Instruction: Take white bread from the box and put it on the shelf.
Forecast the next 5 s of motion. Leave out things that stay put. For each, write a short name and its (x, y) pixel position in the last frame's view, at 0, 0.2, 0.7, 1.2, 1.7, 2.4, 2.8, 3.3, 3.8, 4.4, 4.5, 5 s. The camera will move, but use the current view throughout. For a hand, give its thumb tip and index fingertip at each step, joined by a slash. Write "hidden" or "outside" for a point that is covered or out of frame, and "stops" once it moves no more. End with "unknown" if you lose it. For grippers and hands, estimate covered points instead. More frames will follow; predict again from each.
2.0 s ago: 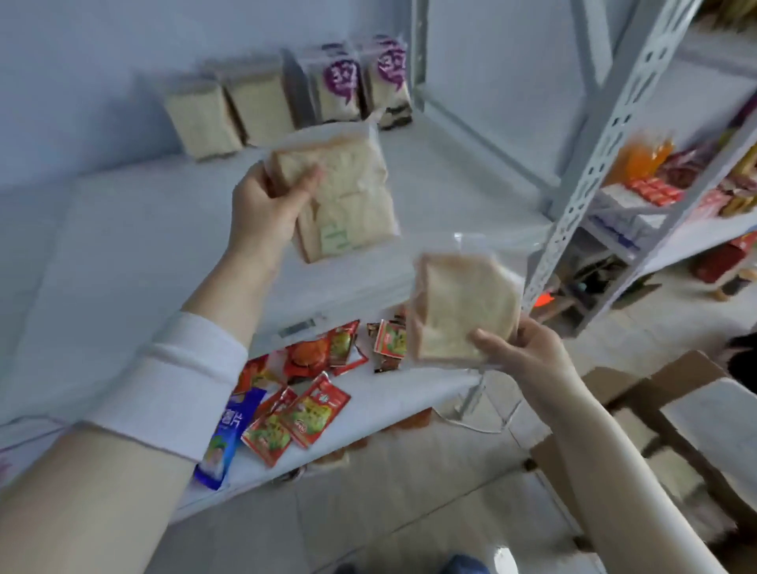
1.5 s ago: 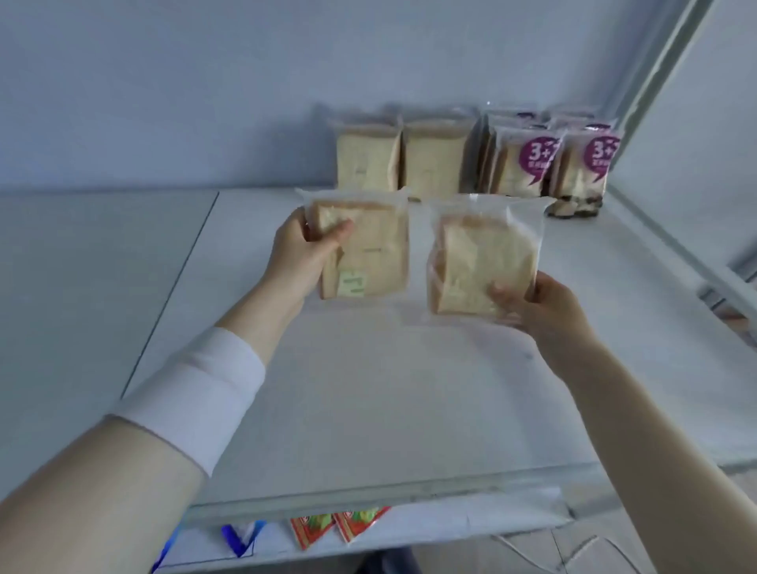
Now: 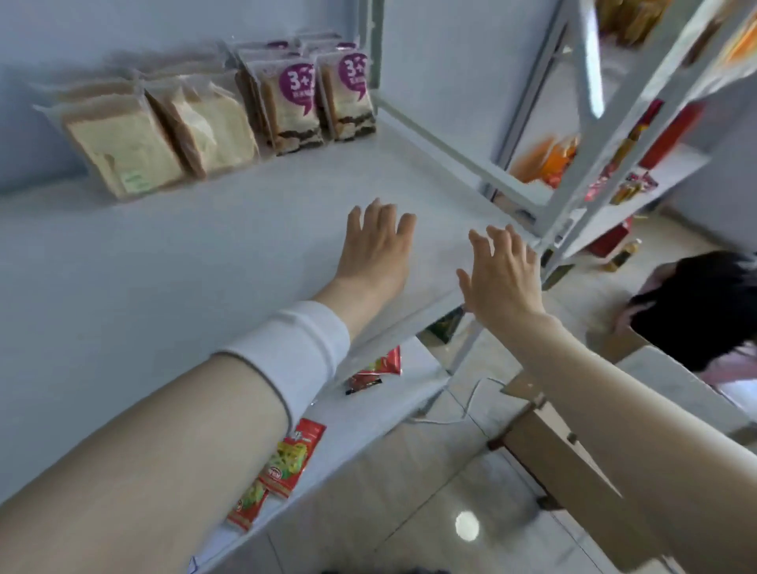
white bread pack: hidden hidden (612, 428) (612, 428) (619, 434) (594, 383) (512, 269) (151, 210) (123, 160) (112, 149) stops
white bread pack: hidden hidden (593, 456) (593, 456) (600, 460) (660, 476) (610, 383) (320, 218) (223, 145) (212, 140) stops
left hand: (396, 244)/(403, 210) (595, 335)/(599, 310) (655, 439)/(649, 425) (606, 426)/(594, 407) (628, 427)/(608, 416) (593, 366)/(574, 367) (497, 242)/(496, 240) (120, 185)/(107, 177) (98, 143)/(74, 141) (108, 164)/(15, 137) (184, 185)/(134, 131) (617, 340)/(620, 316)
right hand: (457, 266)/(474, 226) (629, 370)/(647, 336) (697, 505)/(712, 502) (593, 461)/(609, 472) (597, 467)/(610, 476) (661, 488)/(663, 499) (618, 402)/(614, 401) (336, 239)/(349, 244) (234, 167)/(255, 165) (263, 193)/(284, 153) (299, 211)/(317, 168) (668, 383)/(683, 349)

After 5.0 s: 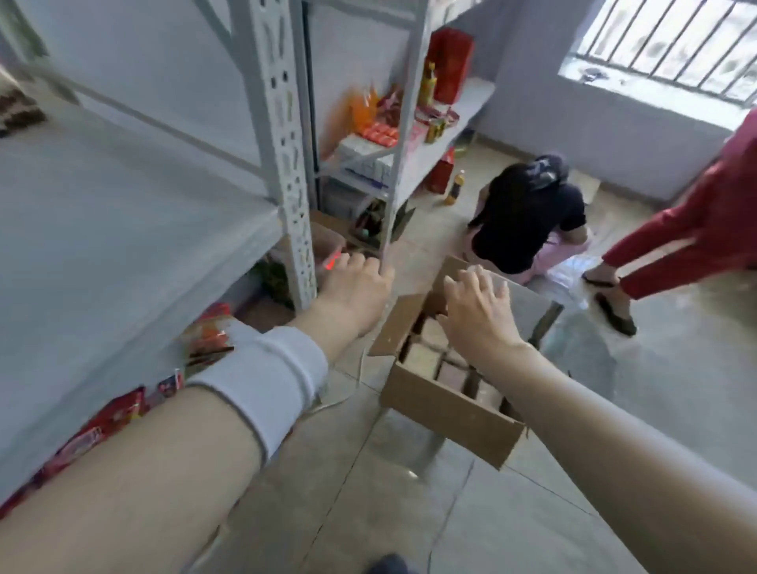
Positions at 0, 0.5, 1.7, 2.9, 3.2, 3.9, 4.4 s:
white bread pack: (434, 334) (434, 334) (445, 335) (4, 426) outside outside outside
white bread pack: (421, 361) (421, 361) (458, 369) (293, 350) outside outside outside
left hand: (384, 290)/(385, 263) (451, 334)/(447, 321) (445, 331)/(433, 321) outside unknown
right hand: (442, 313)/(448, 274) (498, 359)/(501, 344) (463, 378)/(464, 385) (320, 364)/(327, 361) outside outside outside

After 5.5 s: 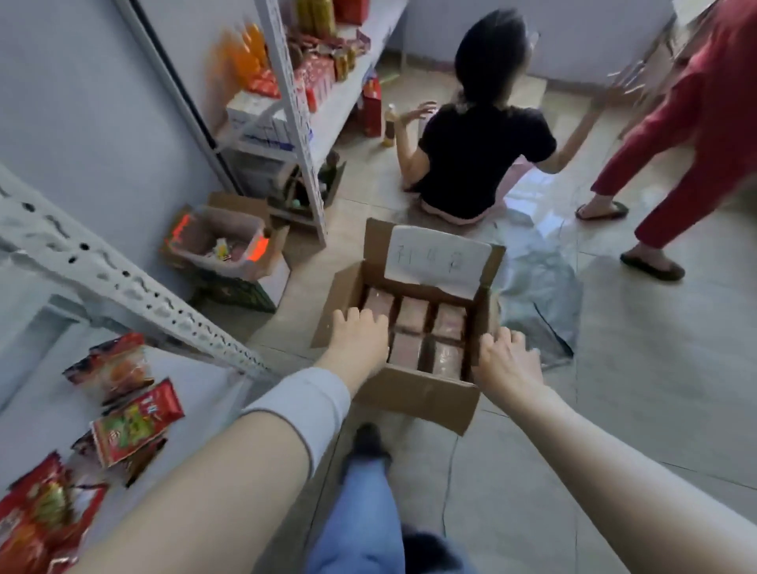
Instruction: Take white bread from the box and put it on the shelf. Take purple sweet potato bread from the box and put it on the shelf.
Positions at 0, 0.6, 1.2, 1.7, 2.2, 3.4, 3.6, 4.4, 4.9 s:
purple sweet potato bread pack: (412, 315) (412, 315) (415, 311) (416, 300) (344, 330) hidden hidden hidden hidden
purple sweet potato bread pack: (448, 322) (448, 322) (445, 318) (454, 321) (422, 353) hidden hidden hidden hidden
left hand: (381, 341)/(377, 324) (413, 315)/(403, 305) (416, 309)/(401, 307) (412, 317)/(407, 297) (329, 325)/(316, 321) unknown
right hand: (482, 364)/(486, 347) (447, 329)/(467, 333) (440, 325)/(458, 330) (451, 325)/(456, 334) (430, 365)/(430, 364) unknown

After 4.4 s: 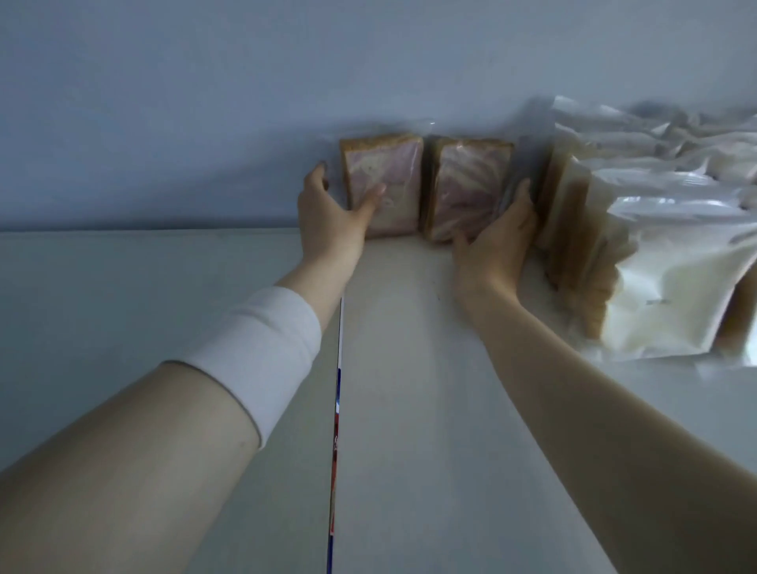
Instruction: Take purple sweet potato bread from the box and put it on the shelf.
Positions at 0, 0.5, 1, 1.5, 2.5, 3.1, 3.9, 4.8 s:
purple sweet potato bread pack: (384, 185) (377, 167) stops
purple sweet potato bread pack: outside outside outside outside outside hidden outside (395, 207)
purple sweet potato bread pack: outside outside outside outside outside hidden outside (483, 206)
left hand: (377, 185)/(327, 170) (517, 484)/(497, 403) unknown
right hand: (463, 226)/(530, 180) (627, 491)/(645, 391) unknown

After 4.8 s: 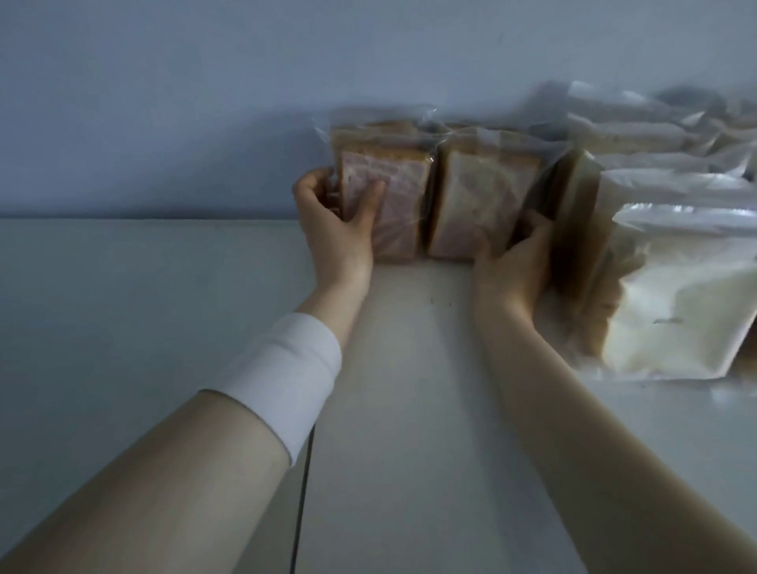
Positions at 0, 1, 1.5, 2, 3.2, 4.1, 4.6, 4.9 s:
purple sweet potato bread pack: (384, 201) (373, 169) stops
purple sweet potato bread pack: (483, 201) (489, 177) stops
purple sweet potato bread pack: outside outside outside outside outside outside (379, 256) (381, 236)
purple sweet potato bread pack: hidden hidden outside outside hidden outside (486, 254) (490, 238)
left hand: (375, 185)/(331, 175) outside unknown

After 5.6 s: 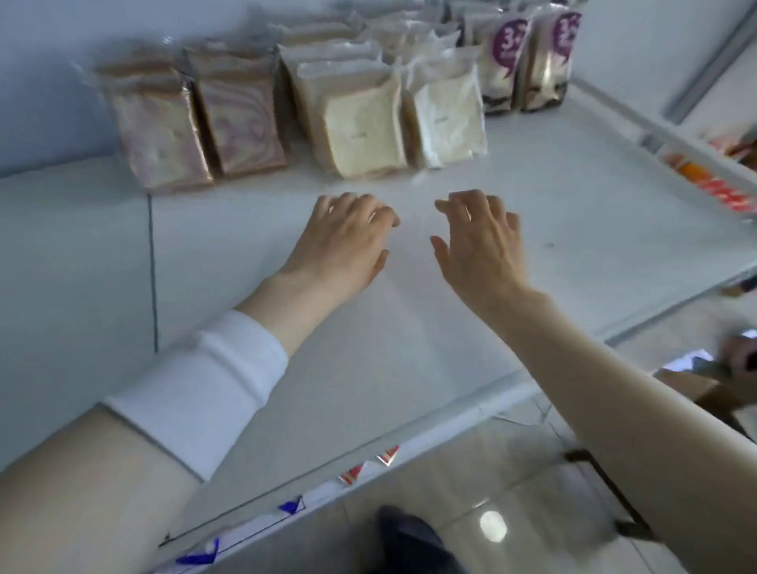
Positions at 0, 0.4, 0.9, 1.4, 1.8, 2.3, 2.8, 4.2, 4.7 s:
purple sweet potato bread pack: hidden hidden (650, 457) (650, 457) (646, 465) (752, 435) (710, 291) (186, 176) (186, 176)
purple sweet potato bread pack: (730, 543) (730, 543) (730, 543) (730, 543) (725, 537) outside outside (250, 151) (250, 151)
left hand: (390, 243)/(398, 207) outside outside (660, 459)/(641, 437) (657, 466)/(628, 445) outside/(738, 415) outside (151, 142)/(68, 130) (644, 257)/(653, 231)
right hand: (435, 234)/(440, 197) outside outside (731, 550)/(741, 568) (714, 528)/(720, 558) outside outside (261, 178)/(297, 127) (696, 290)/(709, 258)

